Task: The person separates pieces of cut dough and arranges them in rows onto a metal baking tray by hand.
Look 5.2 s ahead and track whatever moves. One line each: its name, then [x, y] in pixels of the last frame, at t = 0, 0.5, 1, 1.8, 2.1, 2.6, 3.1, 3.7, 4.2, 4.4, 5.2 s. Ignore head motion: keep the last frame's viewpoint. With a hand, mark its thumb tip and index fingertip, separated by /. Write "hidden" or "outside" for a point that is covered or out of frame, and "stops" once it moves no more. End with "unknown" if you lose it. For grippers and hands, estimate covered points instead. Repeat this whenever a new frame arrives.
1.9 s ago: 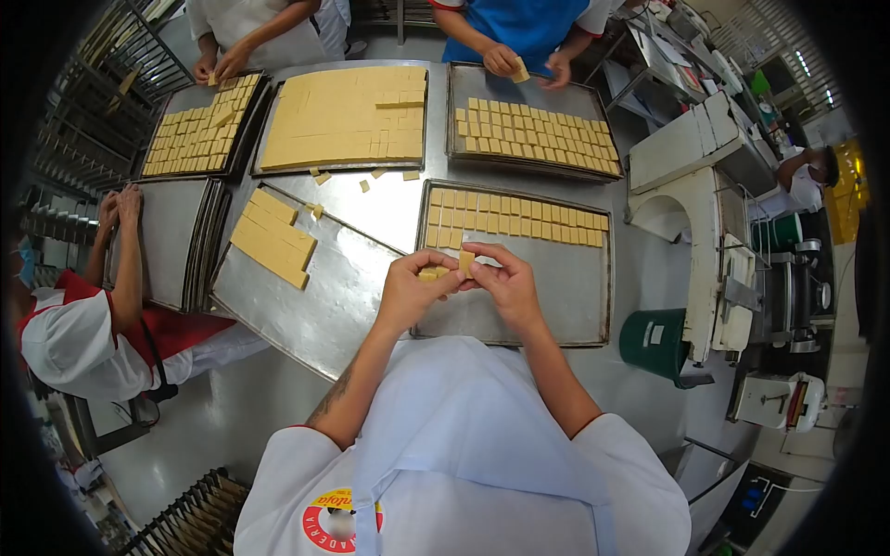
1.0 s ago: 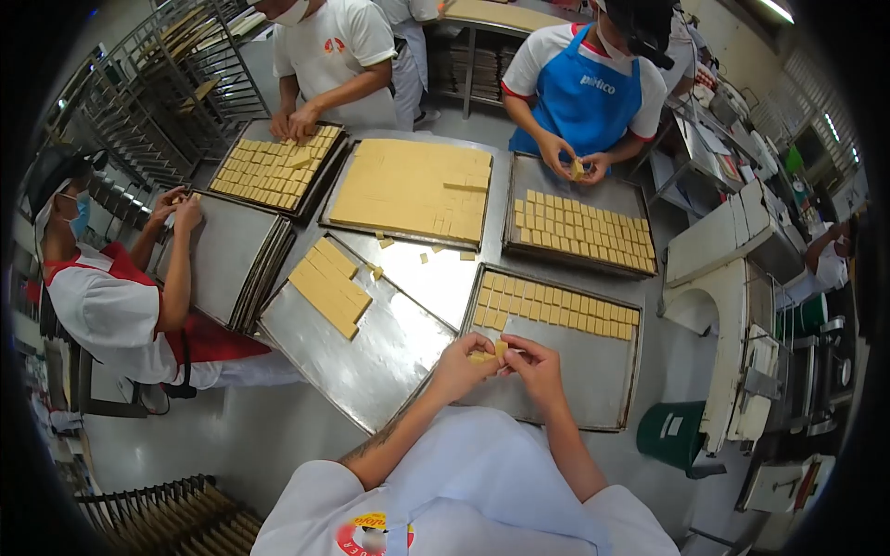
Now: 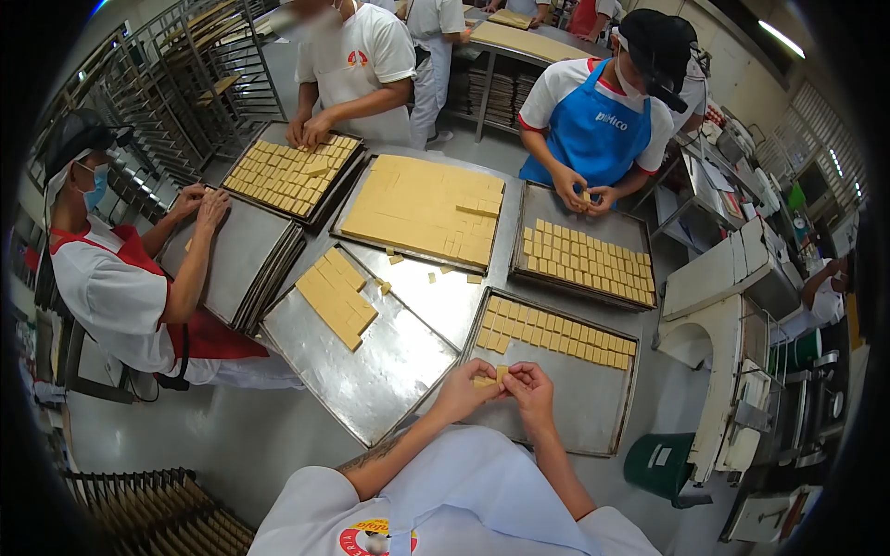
small stack of yellow dough pieces: [484, 382] [477, 380] [475, 374] [453, 380] [483, 390] [472, 383] [478, 385] [486, 389] [491, 390] [491, 386] [474, 393]
yellow dough rectangle: [502, 375] [500, 377] [579, 324] [511, 358] [511, 378] [499, 375] [501, 380] [503, 385] [502, 386] [506, 380] [523, 356]
left hand: [501, 386]/[492, 379] [494, 386]/[489, 378] [484, 380]/[480, 373] [450, 371]/[468, 354] [499, 399]/[503, 376] [488, 391]/[490, 375] [497, 391]/[491, 386] [502, 392]/[499, 380] [502, 393]/[500, 384] [500, 388]/[496, 380] [481, 394]/[486, 383]
right hand: [506, 377]/[509, 366] [505, 380]/[509, 369] [582, 326]/[604, 296] [514, 366]/[508, 349] [511, 384]/[508, 369] [496, 381]/[497, 368] [505, 377]/[502, 365] [504, 381]/[509, 374] [508, 381]/[509, 376] [509, 383]/[509, 370] [525, 356]/[527, 349]

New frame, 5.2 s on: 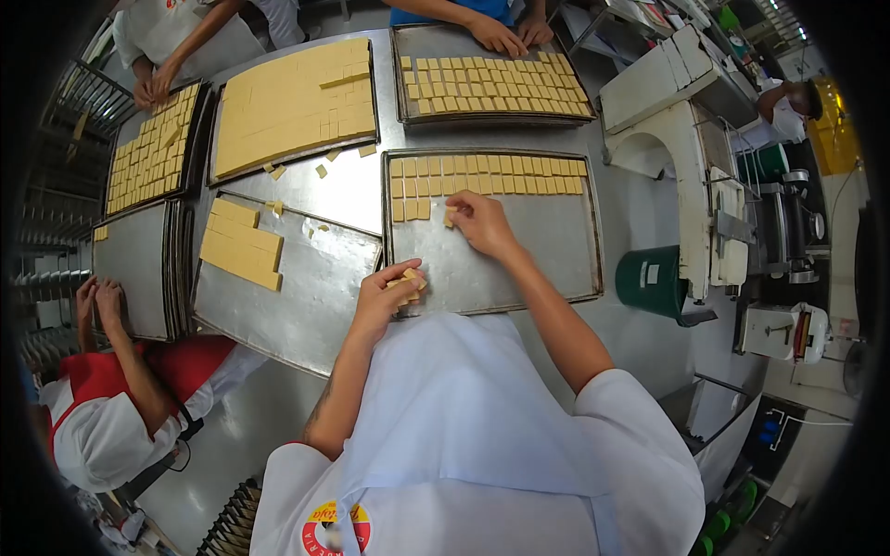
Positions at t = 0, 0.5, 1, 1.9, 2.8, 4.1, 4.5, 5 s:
left hand: [416, 281]/[419, 263] [408, 276]/[411, 256] [406, 274]/[408, 255] [408, 271]/[410, 247] [437, 274]/[431, 259] [397, 293]/[391, 285] [346, 325]/[342, 320] [364, 308]/[361, 299]
right hand: [453, 214]/[453, 205] [445, 214]/[444, 201] [439, 219]/[439, 199] [425, 225]/[425, 207] [444, 261]/[444, 251] [383, 288]/[384, 279] [333, 324]/[334, 313] [350, 297]/[352, 287]

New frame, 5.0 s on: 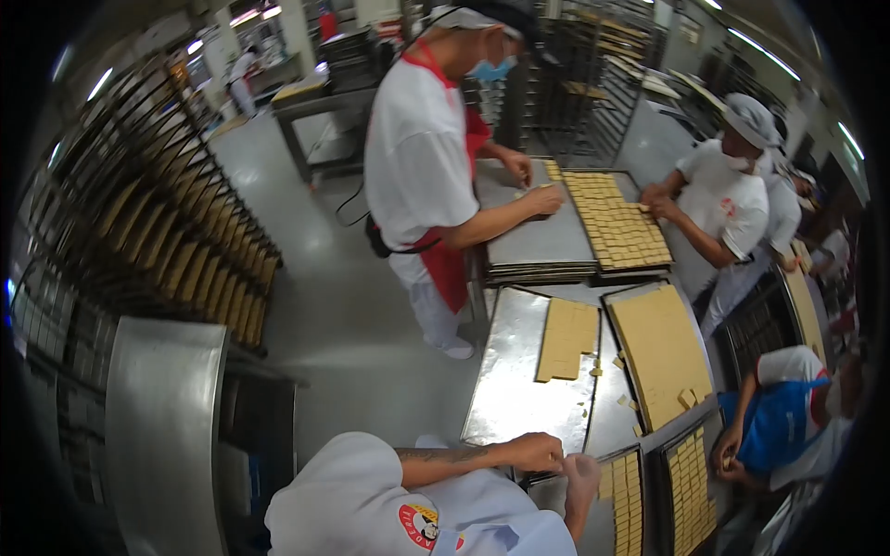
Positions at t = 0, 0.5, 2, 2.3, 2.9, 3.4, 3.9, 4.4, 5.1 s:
small stack of yellow dough pieces: hidden hidden [575, 491] [580, 487] [596, 478] [601, 481] [601, 489] [588, 480] [586, 482]
yellow dough rectangle: hidden [583, 503] [610, 501] stops
yellow dough rectangle: hidden hidden hidden hidden [616, 498] [621, 496] [621, 506] [616, 520] [618, 511]
left hand: [557, 469]/[557, 463] [577, 504]/[573, 499] [582, 493]/[586, 493] [585, 490]/[592, 489] [600, 495]/[607, 489] [603, 496]/[604, 488] [604, 504]/[605, 497] [590, 492]/[592, 480] unknown
right hand: [566, 459]/[570, 458] [583, 505]/[585, 503] [606, 507]/[614, 503] [607, 507]/[616, 503] [606, 502]/[608, 495] [604, 500]/[612, 491] [608, 508]/[618, 499] [612, 518]/[613, 516] [605, 515]/[613, 511]

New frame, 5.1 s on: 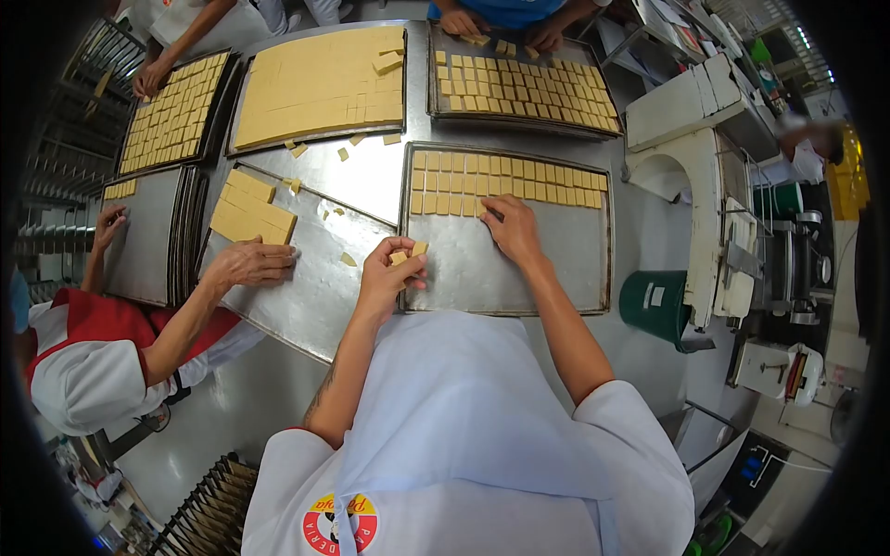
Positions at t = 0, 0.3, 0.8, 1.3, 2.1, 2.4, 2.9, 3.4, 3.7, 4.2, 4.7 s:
small stack of yellow dough pieces: [411, 251] [412, 252] [436, 250] [404, 266] [416, 256] [437, 251] [455, 228] [446, 229] [451, 229] [450, 229] [430, 241]
yellow dough rectangle: hidden hidden [458, 247] [498, 211] [493, 208] stops
yellow dough rectangle: hidden hidden hidden hidden hidden hidden [485, 228] [480, 228] [478, 226] [484, 228] [513, 215]
right hand: [486, 216]/[487, 202] [485, 215]/[487, 201] [459, 247]/[457, 238] [501, 209]/[503, 200] [499, 217]/[500, 203] [489, 223]/[488, 208] [489, 231]/[483, 212] [483, 232]/[478, 210] [484, 231]/[478, 210] [493, 229]/[490, 207] [516, 213]/[517, 205]

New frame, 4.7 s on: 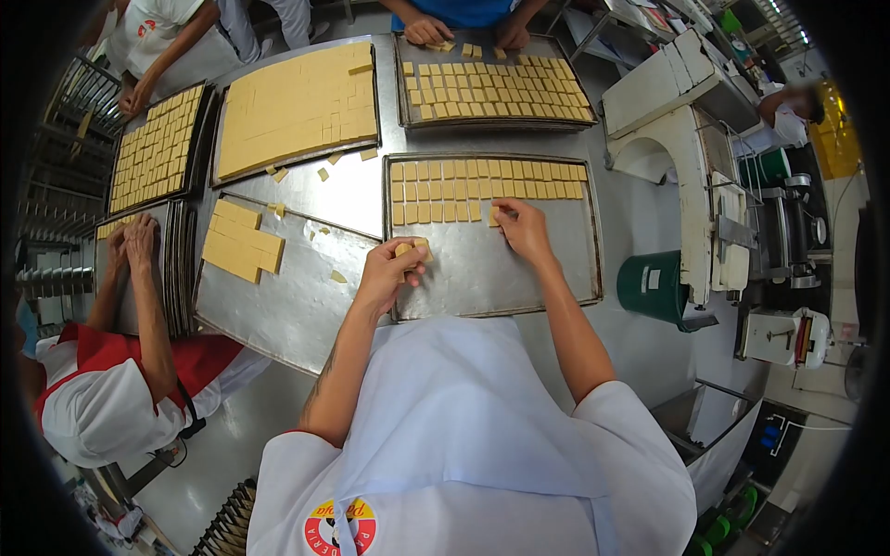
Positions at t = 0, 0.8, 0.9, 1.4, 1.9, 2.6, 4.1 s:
small stack of yellow dough pieces: [413, 250] [411, 256] [411, 255] [410, 256] [421, 254] [404, 274] [419, 252]
left hand: [423, 250]/[423, 244] [419, 251]/[421, 250] [419, 252]/[421, 250] [416, 252]/[418, 251] [427, 259]/[427, 241] [407, 265]/[419, 254] [444, 250]/[434, 247]
right hand: [496, 214]/[496, 205] [489, 218]/[489, 201] [484, 218]/[484, 201] [487, 217]/[488, 202] [478, 221]/[482, 202] [514, 216]/[516, 206] [447, 247]/[441, 231]

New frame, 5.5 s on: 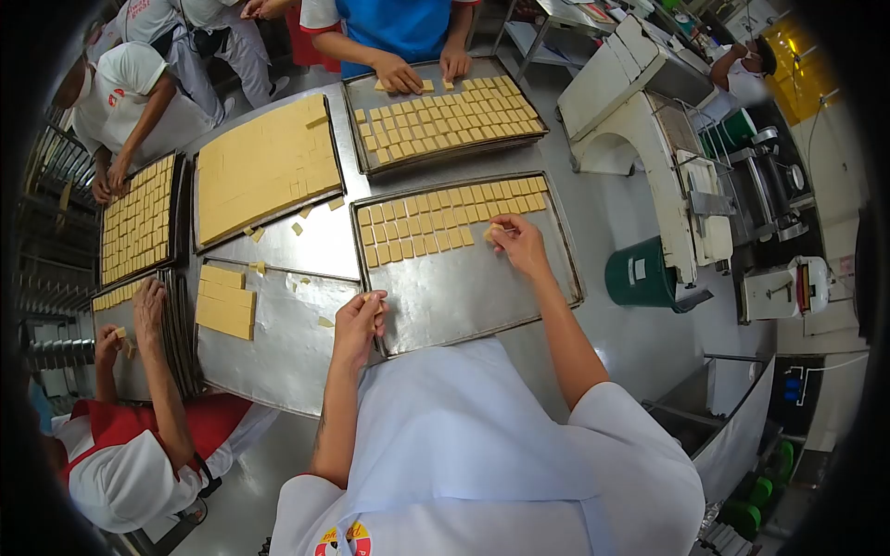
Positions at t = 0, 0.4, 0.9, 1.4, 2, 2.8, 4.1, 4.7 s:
yellow dough rectangle: [378, 310] [379, 314] [380, 314] [387, 317] [391, 303] [494, 233] [491, 233] hidden
left hand: [377, 295]/[385, 294] [378, 294]/[388, 299] [376, 297]/[388, 301] [386, 301]/[396, 297] [399, 307]/[398, 287] [403, 310]/[402, 294] [391, 317]/[393, 305] [369, 440]/[367, 448]
right hand: [490, 233]/[490, 223] [483, 234]/[482, 224] [488, 243]/[486, 230] [489, 242]/[486, 230] [449, 244]/[450, 237] [497, 233]/[498, 222] [492, 238]/[492, 223] [475, 229]/[472, 220]

